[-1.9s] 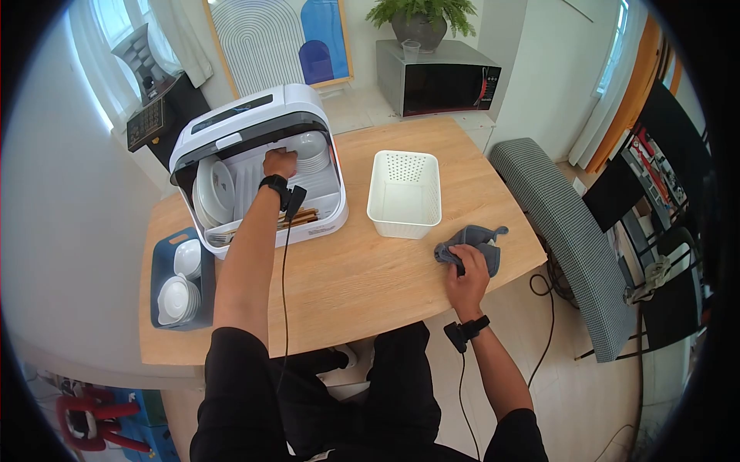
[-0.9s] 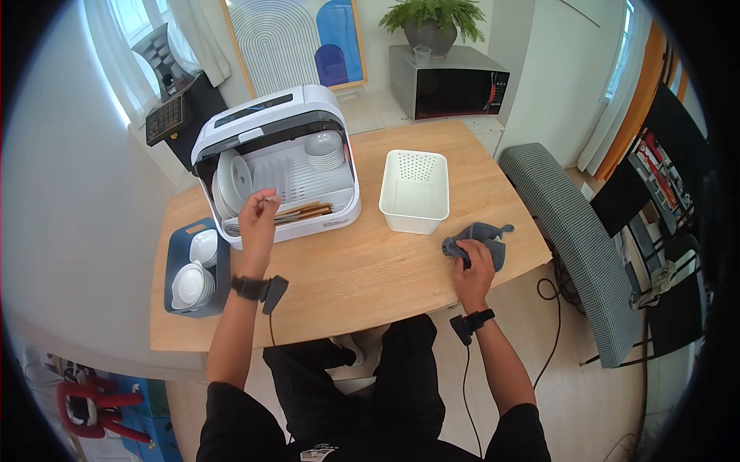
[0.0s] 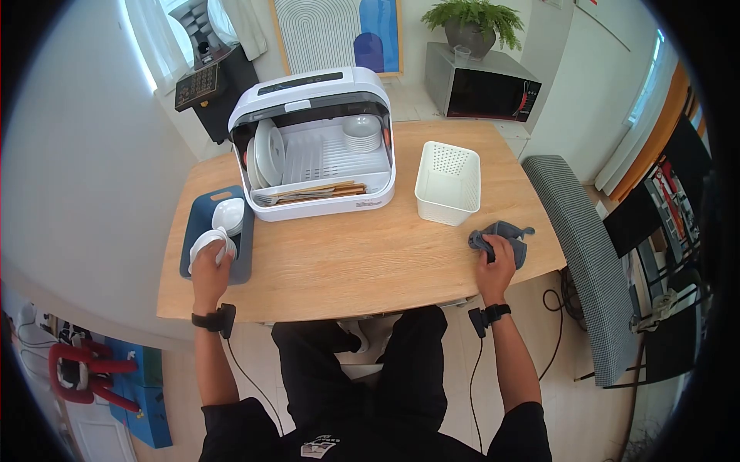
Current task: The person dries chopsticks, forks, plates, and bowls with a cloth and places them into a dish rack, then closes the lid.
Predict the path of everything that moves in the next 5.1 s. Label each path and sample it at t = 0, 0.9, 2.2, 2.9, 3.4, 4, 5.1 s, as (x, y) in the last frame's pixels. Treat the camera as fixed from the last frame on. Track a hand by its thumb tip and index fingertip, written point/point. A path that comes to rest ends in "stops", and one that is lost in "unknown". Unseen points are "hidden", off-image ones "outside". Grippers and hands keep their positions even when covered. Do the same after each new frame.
gray cloth: (501, 241) (501, 241) (501, 241) (501, 241) (486, 239) (376, 250) (385, 291)
small white square bowl: (229, 215) (229, 215) (229, 214) (254, 200) (337, 253) (351, 276) (367, 271)
left hand: (229, 253)/(222, 242) (241, 233)/(234, 224) (230, 229)/(232, 223) (245, 224)/(240, 217) (334, 274)/(332, 270) (342, 294)/(342, 289) (360, 293)/(360, 284)
right hand: (485, 251)/(488, 238) (486, 251)/(487, 236) (486, 252)/(487, 237) (486, 251)/(487, 236) (475, 249)/(473, 234) (386, 263)/(372, 251) (391, 306)/(377, 297)

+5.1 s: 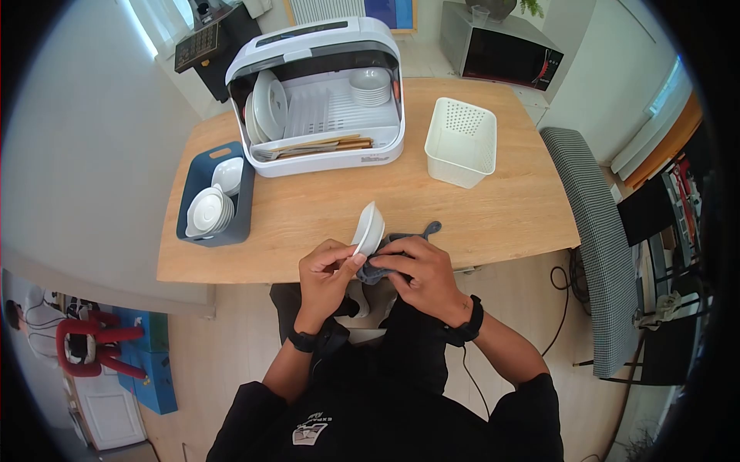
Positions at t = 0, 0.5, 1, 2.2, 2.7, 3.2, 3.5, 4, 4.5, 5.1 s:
gray cloth: (387, 254) (380, 253) (380, 250) (363, 249) (343, 278) (346, 275) (387, 252) (442, 234) (349, 296) (361, 286)
small white square bowl: (369, 231) (349, 254) (332, 257) (321, 262) (328, 245) (332, 256) (331, 267) (349, 272) (337, 298) (335, 285)
left hand: (361, 255)/(361, 245) (338, 265)/(339, 256) (308, 262)/(317, 265) (288, 270)/(302, 273) (320, 268)/(325, 262) (317, 270)/(321, 267) (299, 268)/(311, 272) (315, 268)/(326, 265) (323, 268)/(334, 265) (342, 295)/(342, 252)
right hand: (393, 271)/(378, 261) (396, 263)/(380, 248) (396, 261)/(379, 246) (382, 257)/(362, 244) (360, 286)/(339, 279) (365, 281)/(346, 268) (400, 251)/(386, 234) (453, 233)/(444, 212) (361, 292)/(340, 286) (371, 284)/(352, 270)

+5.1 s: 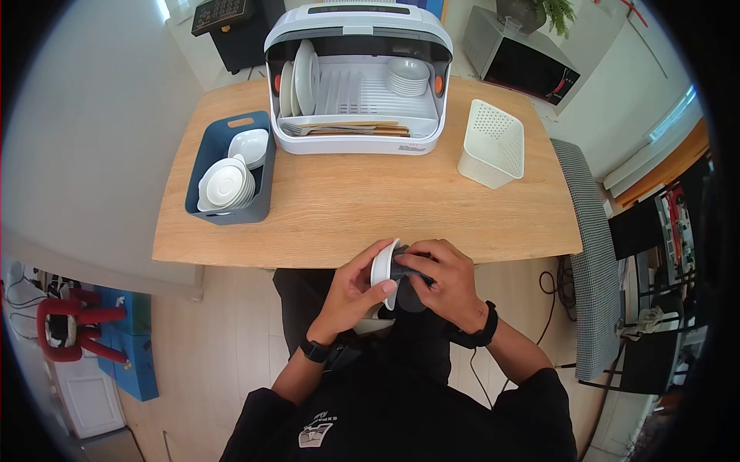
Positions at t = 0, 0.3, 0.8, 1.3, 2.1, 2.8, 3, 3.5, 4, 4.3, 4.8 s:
gray cloth: (408, 275) (400, 284) (405, 262) (438, 262) (527, 222) stops
small white square bowl: (384, 273) (375, 260) (380, 271) (356, 252) (361, 255) (370, 129) (391, 92) (389, 70) (394, 66) (399, 65) (406, 66)
left hand: (395, 283)/(390, 239) (379, 276)/(372, 232) (374, 274)/(381, 238) (348, 265)/(345, 223) (327, 234)/(352, 231) (346, 124)/(354, 121) (373, 94)/(373, 96) (375, 72)/(372, 71) (381, 66)/(377, 67) (384, 65)/(381, 67) (389, 64)/(391, 69)
right hand: (416, 273)/(403, 258) (407, 285)/(391, 272) (422, 264)/(404, 253) (458, 257)/(448, 241) (515, 231)/(516, 217) stops

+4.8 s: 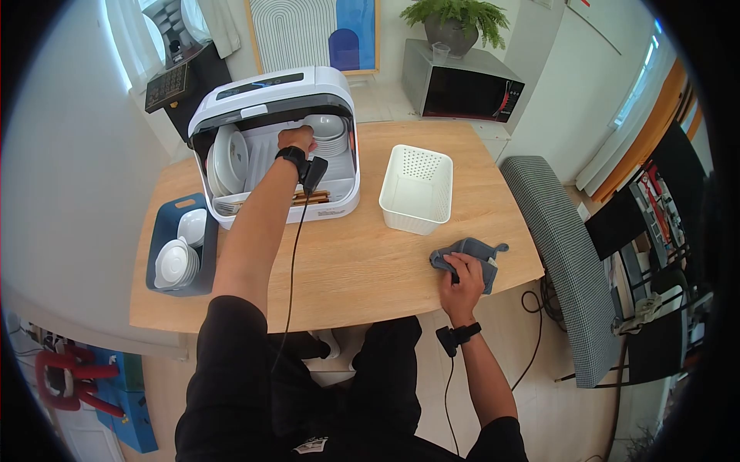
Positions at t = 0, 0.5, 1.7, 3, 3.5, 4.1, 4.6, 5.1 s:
left hand: (307, 128)/(311, 133) (311, 129)/(310, 132) (311, 129)/(301, 134) (196, 282)/(182, 269) (194, 272)/(181, 261) (195, 236)/(194, 232) (196, 236)/(201, 232) (194, 231)/(196, 229)

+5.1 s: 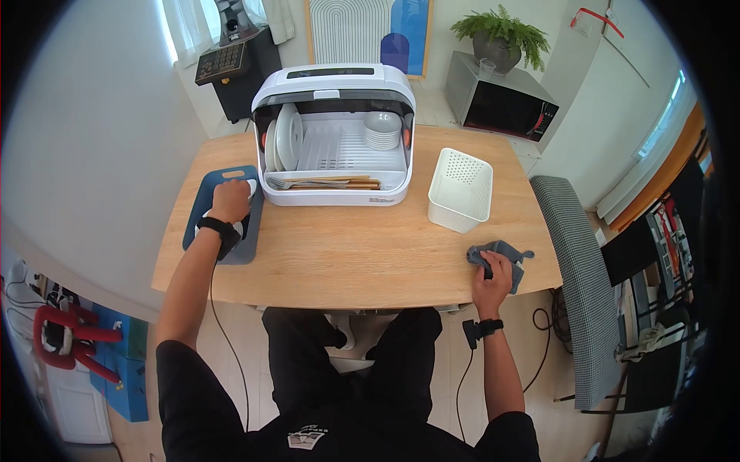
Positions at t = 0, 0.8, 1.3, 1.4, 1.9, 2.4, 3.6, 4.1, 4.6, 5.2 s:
gray cloth: (498, 260) (498, 260) (433, 254) (405, 254) (344, 239) (362, 237) (347, 247) (365, 244) (361, 256) (357, 255)
small white square bowl: (245, 189) (256, 198) (332, 254) (331, 256) (331, 265) (324, 256) (322, 256) (319, 255) stops
left hand: (240, 201)/(242, 200) (249, 217)/(247, 206) (322, 256)/(327, 249) (321, 257)/(326, 250) (325, 264)/(333, 256) (314, 260)/(321, 250) (321, 261)/(330, 255) (307, 256)/(320, 250) stops
right hand: (484, 269)/(484, 254) (483, 268)/(483, 253) (430, 270)/(424, 254) (406, 268)/(395, 253) (355, 247)/(337, 236) (368, 247)/(355, 231) (355, 255)/(340, 241) (371, 252)/(359, 237) (360, 269)/(345, 257) (359, 265)/(345, 255)

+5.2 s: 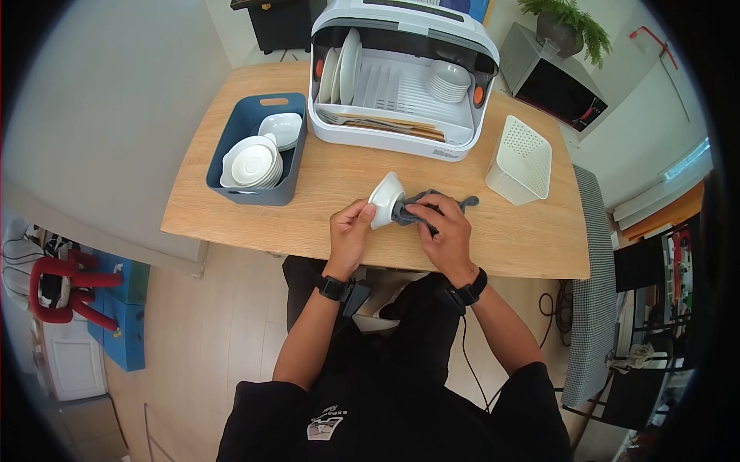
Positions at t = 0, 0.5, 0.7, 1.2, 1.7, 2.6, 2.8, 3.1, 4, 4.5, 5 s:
gray cloth: (421, 210) (432, 201) (434, 201) (425, 196) (416, 213) (419, 204) (429, 203) (400, 219) (395, 211) (397, 225) (396, 212)
small white square bowl: (386, 200) (388, 199) (391, 203) (394, 215) (379, 194) (383, 195) (376, 210) (367, 221) (380, 213) stops
left hand: (371, 205)/(381, 199) (368, 202)/(378, 195) (370, 204)/(380, 197) (377, 210)/(386, 204) (374, 210)/(377, 196) (356, 198)/(372, 194) (340, 197)/(360, 191) (365, 218)/(350, 192) (372, 210)/(379, 184) (377, 216)/(378, 183) (377, 216)/(379, 185)
right hand: (424, 222)/(413, 209) (440, 211)/(432, 194) (442, 211)/(435, 194) (433, 204)/(426, 185) (421, 226)/(408, 210) (428, 212)/(421, 194) (435, 208)/(430, 189) (408, 230)/(397, 212) (407, 217)/(393, 208) (402, 230)/(390, 213) (410, 222)/(395, 208)

